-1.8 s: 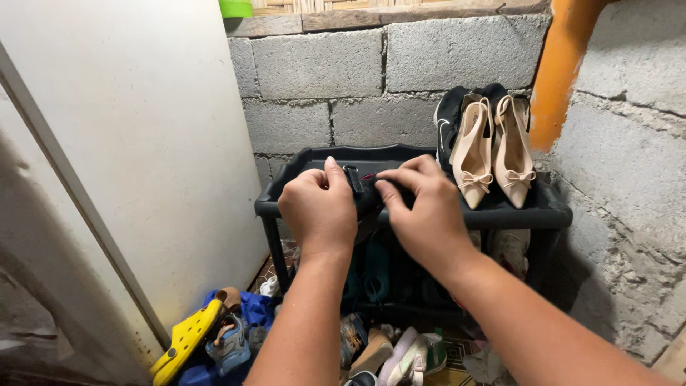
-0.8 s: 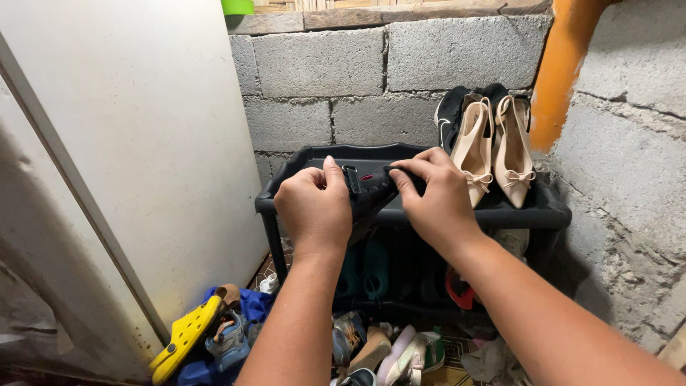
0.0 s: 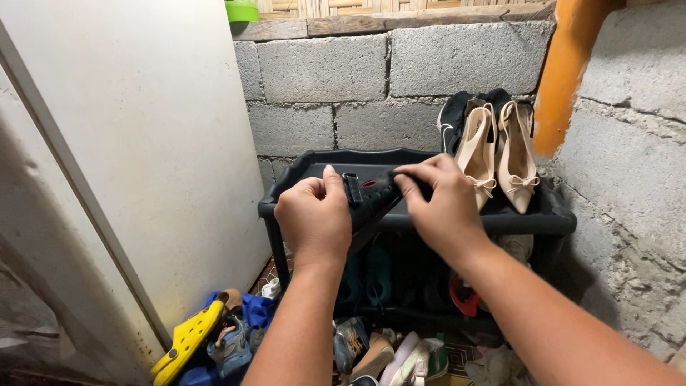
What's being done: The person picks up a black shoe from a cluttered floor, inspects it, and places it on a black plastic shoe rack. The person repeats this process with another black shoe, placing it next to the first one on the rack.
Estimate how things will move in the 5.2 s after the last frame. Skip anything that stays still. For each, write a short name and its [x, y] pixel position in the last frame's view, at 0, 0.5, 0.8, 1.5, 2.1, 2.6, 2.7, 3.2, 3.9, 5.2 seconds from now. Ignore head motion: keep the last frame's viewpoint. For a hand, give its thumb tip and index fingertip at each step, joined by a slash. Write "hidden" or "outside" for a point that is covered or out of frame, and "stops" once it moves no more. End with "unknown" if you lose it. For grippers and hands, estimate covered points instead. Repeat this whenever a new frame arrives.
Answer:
black strap shoe with pink lining: [367, 204] [371, 209] [386, 198] [389, 197] [384, 220] [395, 233] [399, 228] [386, 224] [361, 216] [361, 213]
black wiping cloth: [418, 188] [416, 194] [434, 200] [402, 190] [425, 232] [411, 230] [426, 234] [405, 225] [412, 208] [391, 195]
left hand: [330, 167]/[337, 198] [346, 168]/[349, 194] [364, 177]/[350, 210] [368, 173]/[368, 196] [355, 163]/[369, 187] [374, 167]/[379, 189] [386, 163]/[394, 182] [374, 160]/[390, 189] [371, 174]/[368, 182] [377, 159]/[343, 205]
right hand: [397, 180]/[399, 171] [395, 189]/[397, 181] [417, 163]/[410, 160] [387, 197]/[392, 168] [370, 184]/[367, 212] [391, 194]/[389, 219] [390, 190]/[382, 208] [384, 164]/[360, 195] [395, 165]/[382, 182] [409, 133]/[383, 156]

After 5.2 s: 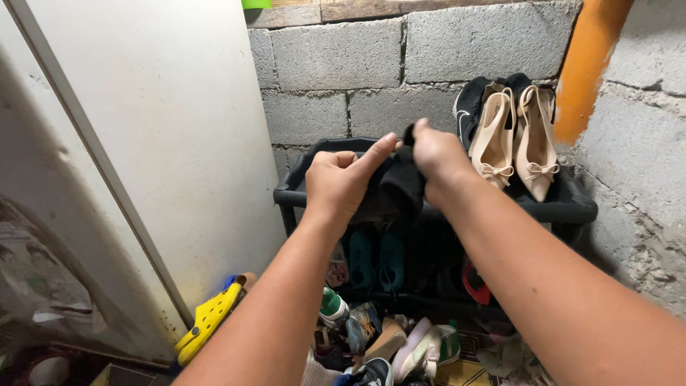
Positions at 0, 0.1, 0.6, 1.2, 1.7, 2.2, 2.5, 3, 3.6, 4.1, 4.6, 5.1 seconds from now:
black strap shoe with pink lining: [373, 195] [374, 194] [362, 191] [367, 195] [373, 193] [376, 200] [374, 211] [383, 204] [422, 204] [503, 150] [511, 163] [506, 166]
black wiping cloth: [403, 180] [413, 166] [396, 163] [370, 158] [391, 187] [384, 192] [408, 190] [403, 198] [462, 194] [543, 158] [542, 166] [534, 175]
left hand: [389, 141]/[355, 188] [380, 139]/[354, 192] [353, 145]/[350, 171] [357, 145]/[353, 167] [362, 145]/[367, 168] [372, 160]/[368, 185] [350, 165]/[354, 186] [378, 188]/[384, 197] [423, 208]/[413, 205] [481, 170]/[446, 164] [431, 212]/[429, 226] [418, 224]/[414, 233]
right hand: [422, 116]/[396, 140] [459, 106]/[423, 121] [373, 162]/[371, 166] [376, 171]/[379, 152] [380, 160]/[362, 173] [384, 170]/[365, 182] [432, 173]/[416, 178] [369, 215]/[379, 188] [433, 155]/[431, 157] [522, 121]/[534, 131] [526, 138]/[538, 145] [522, 144]/[532, 151]

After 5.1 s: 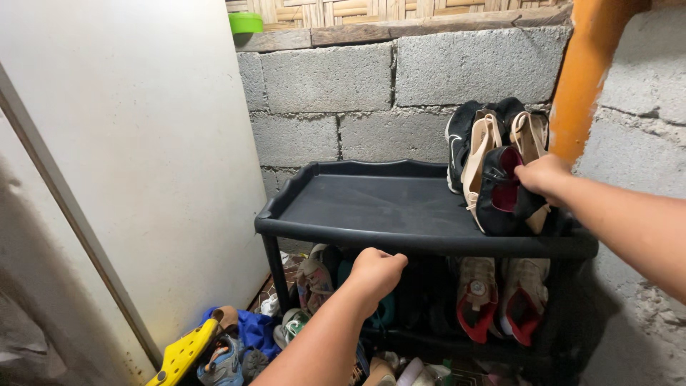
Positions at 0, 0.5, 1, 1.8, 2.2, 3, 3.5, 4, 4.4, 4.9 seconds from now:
black strap shoe with pink lining: [501, 192] [498, 198] [500, 198] [496, 197] [494, 197] [498, 198] [496, 199] [501, 200] [488, 200] [490, 197]
black wiping cloth: [530, 202] [521, 214] [528, 215] [526, 216] [524, 215] [525, 225] [530, 229] [527, 230] [515, 230] [523, 224]
left hand: [405, 259]/[402, 267] [403, 270]/[400, 281] [401, 277]/[399, 289] [393, 282]/[387, 289] [393, 283]/[389, 294] [394, 248]/[388, 238] [393, 240]/[385, 226] [397, 254]/[390, 225] [396, 260]/[392, 232] [392, 262]/[390, 229]
right hand: [515, 170]/[526, 176] [512, 179]/[524, 184] [512, 180]/[535, 183] [497, 181]/[520, 180] [496, 184]/[522, 164] [486, 197]/[521, 174] [489, 205]/[515, 192] [495, 193]/[510, 199] [481, 195]/[497, 192] [479, 196]/[504, 185]

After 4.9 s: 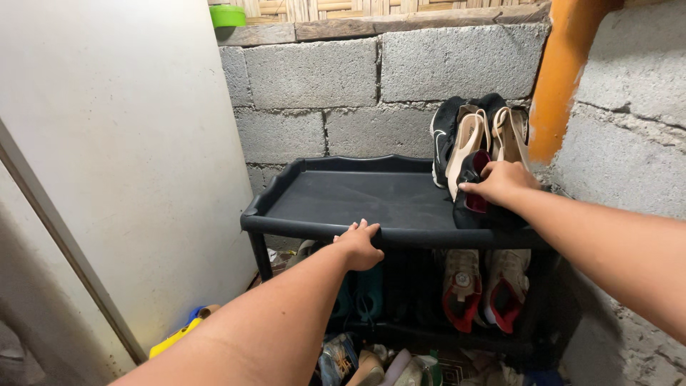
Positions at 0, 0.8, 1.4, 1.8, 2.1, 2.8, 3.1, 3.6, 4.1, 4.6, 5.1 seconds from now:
black strap shoe with pink lining: [473, 191] [474, 192] [475, 193] [471, 194] [467, 194] [463, 188] [463, 190] [462, 192] [464, 193] [445, 199] [430, 202]
black wiping cloth: [504, 217] [515, 217] [516, 217] [515, 217] [511, 218] [505, 222] [502, 225] [497, 228] [498, 229] [488, 227] [412, 279]
left hand: [378, 256]/[377, 224] [366, 247]/[369, 241] [362, 255]/[367, 250] [359, 254]/[362, 247] [358, 255]/[360, 248] [357, 256]/[359, 249] [359, 256]/[362, 249] [359, 257]/[362, 249] [349, 255]/[348, 246] [326, 270]/[324, 262] [293, 305]/[286, 312]
right hand: [462, 189]/[486, 179] [481, 209]/[482, 174] [488, 204]/[491, 178] [487, 204]/[486, 177] [486, 204]/[479, 179] [462, 221]/[490, 182] [462, 220]/[489, 178] [462, 222]/[479, 173] [465, 222]/[475, 169] [465, 203]/[468, 183] [396, 237]/[395, 239]

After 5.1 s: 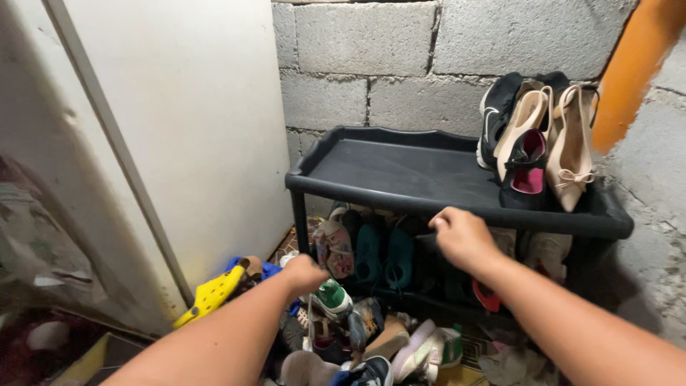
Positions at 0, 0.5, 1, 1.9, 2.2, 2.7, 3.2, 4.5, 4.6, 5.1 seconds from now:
black strap shoe with pink lining: hidden hidden hidden hidden [309, 265] [393, 220] [399, 243] [403, 236] [407, 233] [406, 232]
black wiping cloth: [449, 260] [345, 314] [331, 363] [364, 327] [385, 310] [474, 221] [424, 224] [440, 219] [448, 215] [452, 219]
left hand: [324, 275]/[316, 281] [271, 328]/[267, 324] [242, 350]/[242, 340] [298, 270]/[302, 260] [314, 240]/[304, 234] [354, 165]/[367, 189] [385, 179]/[398, 210] [366, 173]/[393, 193] [372, 169]/[398, 194] [381, 165]/[405, 193]
right hand: [435, 218]/[433, 220] [350, 292]/[355, 265] [341, 330]/[333, 326] [377, 287]/[364, 291] [411, 265]/[403, 274] [526, 189]/[498, 180] [410, 244]/[408, 214] [430, 220]/[430, 205] [443, 203]/[442, 197] [447, 203]/[448, 206]

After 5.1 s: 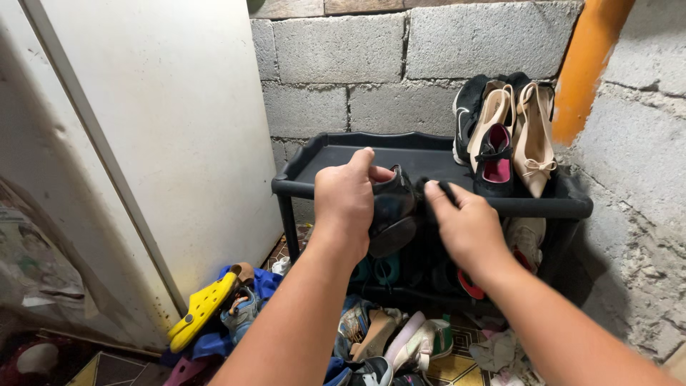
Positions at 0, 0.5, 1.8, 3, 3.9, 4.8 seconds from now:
black strap shoe with pink lining: [392, 211] [390, 204] [384, 203] [392, 196] [401, 195] [395, 163]
black wiping cloth: [434, 199] [431, 196] [459, 180] [420, 186] [442, 178] [433, 191]
left hand: [366, 149]/[390, 175] [364, 143]/[387, 169] [333, 136]/[335, 159] [365, 143]/[392, 186] [382, 150]/[399, 184] [373, 151]/[397, 163]
right hand: [429, 183]/[430, 188] [425, 192]/[429, 178] [448, 163]/[430, 171] [402, 173]/[399, 188] [421, 162]/[410, 185] [422, 173]/[431, 178]

